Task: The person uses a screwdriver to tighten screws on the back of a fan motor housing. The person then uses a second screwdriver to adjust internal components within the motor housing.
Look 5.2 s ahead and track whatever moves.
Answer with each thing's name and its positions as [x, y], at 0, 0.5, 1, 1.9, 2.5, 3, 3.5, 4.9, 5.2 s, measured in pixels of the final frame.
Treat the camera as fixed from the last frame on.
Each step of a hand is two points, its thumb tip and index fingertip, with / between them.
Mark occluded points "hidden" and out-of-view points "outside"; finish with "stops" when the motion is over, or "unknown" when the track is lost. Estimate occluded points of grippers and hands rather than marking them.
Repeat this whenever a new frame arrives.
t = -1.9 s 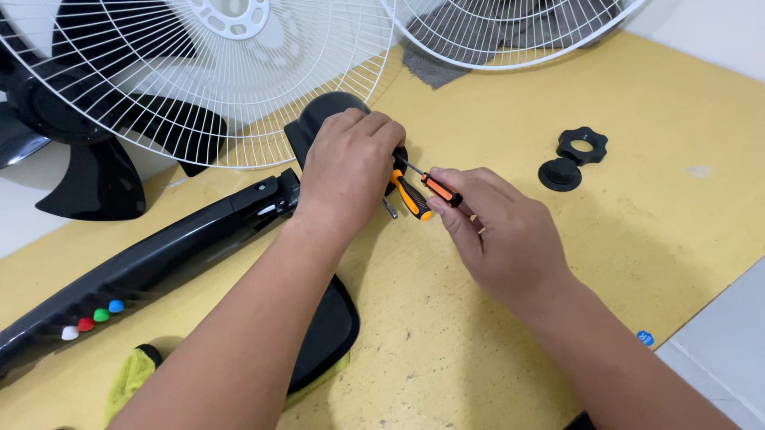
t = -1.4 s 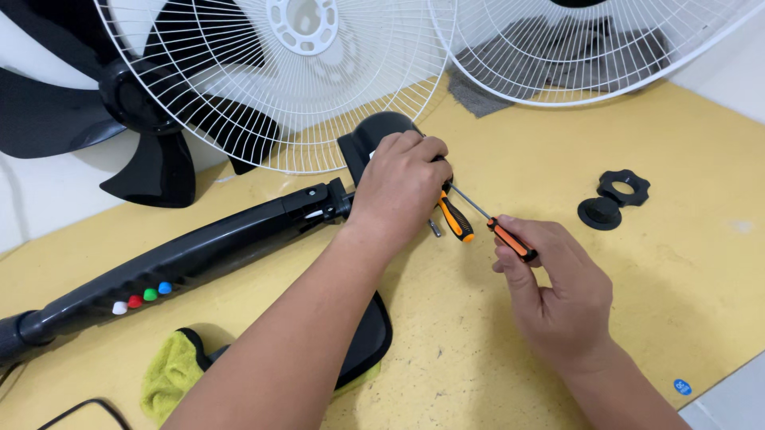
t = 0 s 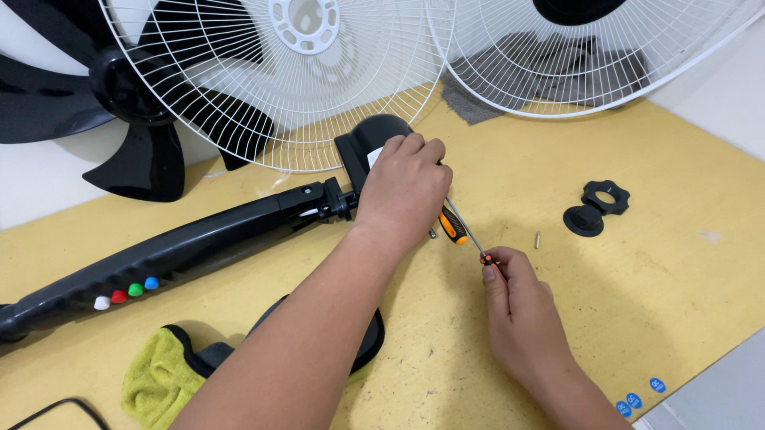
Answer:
long screwdriver with red-orange striped handle: [486, 258] [485, 256] [486, 256] [487, 257] [479, 255] [479, 240] [474, 216] [453, 195] [455, 194]
left hand: [433, 186]/[432, 188] [433, 186]/[433, 189] [431, 185]/[432, 190] [430, 186]/[431, 189] [432, 189]/[437, 189] [435, 189]/[439, 186] [441, 190]/[444, 183] stops
right hand: [486, 266]/[488, 263] [486, 265]/[485, 262] [487, 265]/[486, 261] [490, 269]/[489, 262] [464, 261]/[484, 247] [465, 244]/[475, 225] [472, 236]/[485, 223] [456, 199]/[469, 223] [455, 202]/[469, 221]

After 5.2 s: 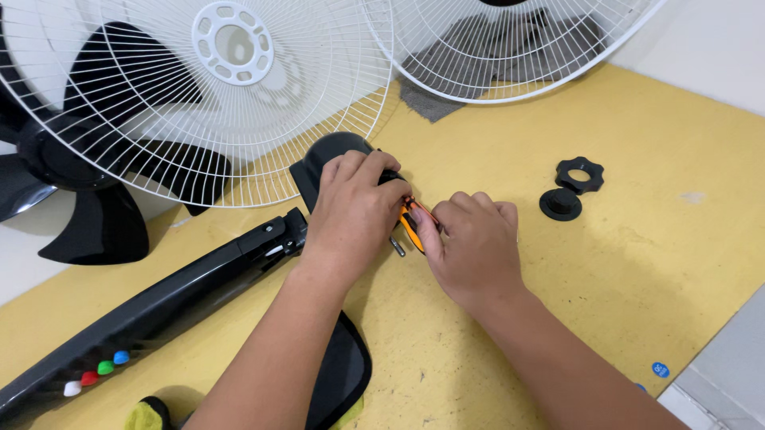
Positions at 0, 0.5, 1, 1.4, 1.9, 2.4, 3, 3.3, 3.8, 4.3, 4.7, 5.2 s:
long screwdriver with red-orange striped handle: [415, 207] [419, 212] [420, 212] [420, 212] [414, 207] [418, 211] [419, 214] [419, 215] [418, 214] [417, 215] [427, 225] [471, 272]
left hand: [397, 205]/[403, 193] [398, 203]/[405, 186] [400, 207]/[406, 183] [370, 191]/[385, 143] [389, 198]/[400, 174] [389, 198]/[396, 184] [389, 201]/[395, 187] [390, 201]/[396, 189] [392, 201]/[394, 190] [392, 201]/[395, 190] [395, 207]/[398, 194] [397, 212]/[403, 196]
right hand: [416, 216]/[435, 232] [416, 227]/[435, 224] [416, 220]/[433, 233] [418, 227]/[439, 222] [412, 218]/[434, 236] [416, 225]/[439, 231] [413, 226]/[434, 232] [413, 224]/[436, 227] [412, 229]/[436, 229] [423, 215]/[438, 235] [434, 237]/[454, 249] [484, 280]/[489, 309]

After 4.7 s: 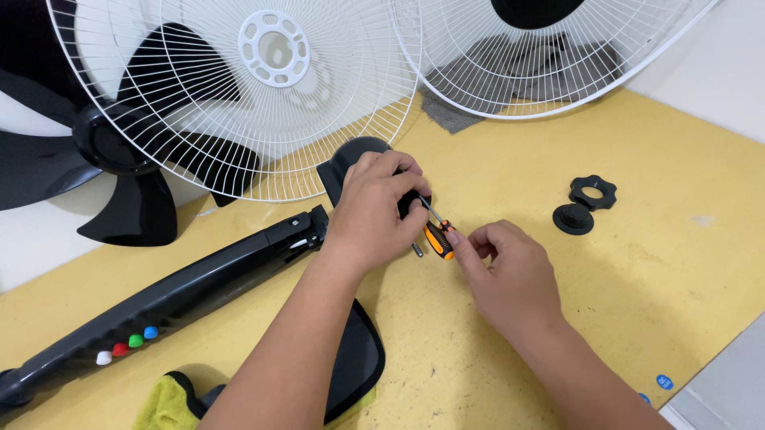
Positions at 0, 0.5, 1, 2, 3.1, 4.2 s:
long screwdriver with red-orange striped handle: [446, 227] [484, 274] [533, 228] [523, 211] stops
left hand: [418, 208]/[421, 196] [419, 212]/[426, 198] [547, 248]/[542, 218] [583, 263]/[519, 216] [378, 193]/[372, 158] [380, 202]/[370, 166]
right hand: [452, 239]/[470, 252] [498, 281]/[500, 311] [565, 264]/[566, 280] [537, 222]/[553, 243] [432, 262]/[454, 242] [425, 248]/[446, 257]

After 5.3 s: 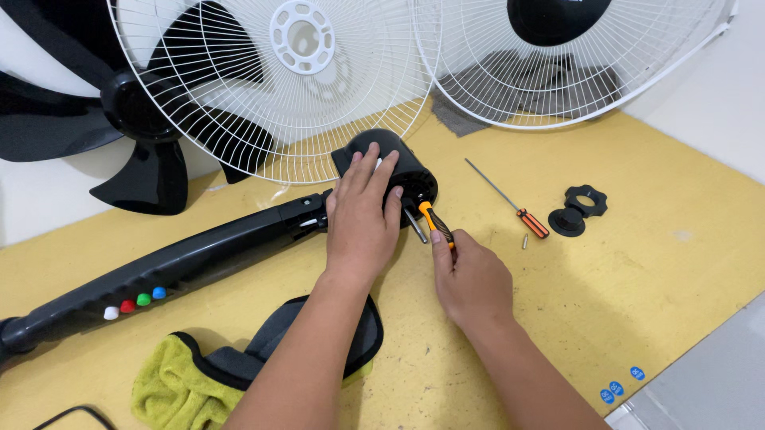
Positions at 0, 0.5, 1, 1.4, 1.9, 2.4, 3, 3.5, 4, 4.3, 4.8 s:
left hand: [397, 192]/[393, 156] [399, 194]/[396, 154] [400, 193]/[398, 156] [400, 194]/[397, 156] [409, 186]/[401, 156] [409, 131]/[391, 139] [391, 134]/[395, 137] [398, 135]/[397, 138] stops
right hand: [435, 234]/[450, 262] [444, 233]/[452, 261] [447, 246]/[459, 270] [446, 242]/[457, 266] [440, 248]/[457, 267] [432, 247]/[449, 269] [430, 244]/[449, 266] [435, 247]/[446, 237] [436, 244]/[447, 242] [436, 240]/[441, 251] [435, 233]/[444, 246]

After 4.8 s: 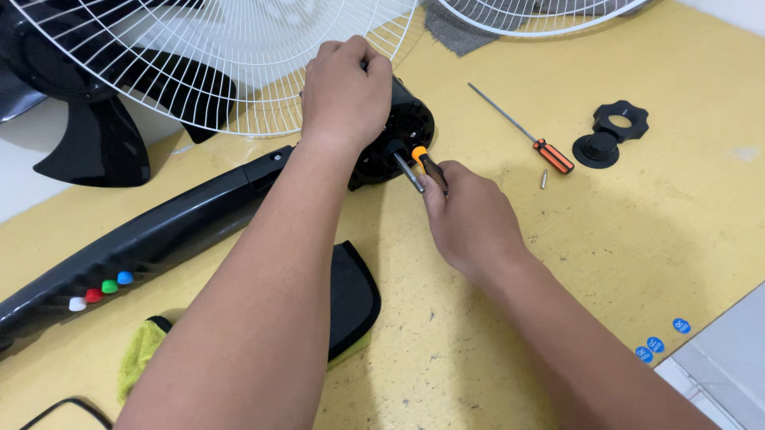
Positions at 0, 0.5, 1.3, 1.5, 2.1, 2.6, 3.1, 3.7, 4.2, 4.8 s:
left hand: [377, 62]/[374, 69] [375, 110]/[379, 104] [400, 206]/[397, 194] [391, 214]/[388, 202] [423, 161]/[440, 173] [425, 157]/[440, 174] [422, 154]/[438, 173] [424, 160]/[440, 174] [430, 159]/[440, 183] [421, 158]/[436, 174]
right hand: [426, 181]/[439, 195] [426, 195]/[435, 159] [413, 195]/[432, 205] [419, 198]/[439, 181] [429, 193]/[440, 184] [432, 191]/[441, 181] [451, 175]/[449, 167] [448, 177]/[471, 182] [430, 195]/[439, 186] [428, 197]/[451, 168]

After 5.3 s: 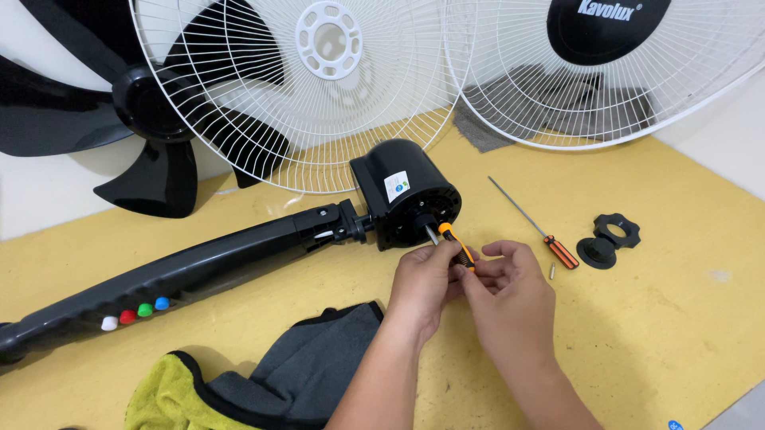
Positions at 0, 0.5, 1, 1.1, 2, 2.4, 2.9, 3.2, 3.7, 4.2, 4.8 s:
right hand: [464, 269]/[486, 251] [464, 267]/[485, 247] [465, 259]/[482, 240] [467, 260]/[483, 240] [474, 256]/[490, 231] [471, 260]/[494, 235] [466, 262]/[485, 236] [466, 262]/[488, 233] [464, 263]/[488, 238] [467, 259]/[483, 238] [465, 260]/[489, 235]

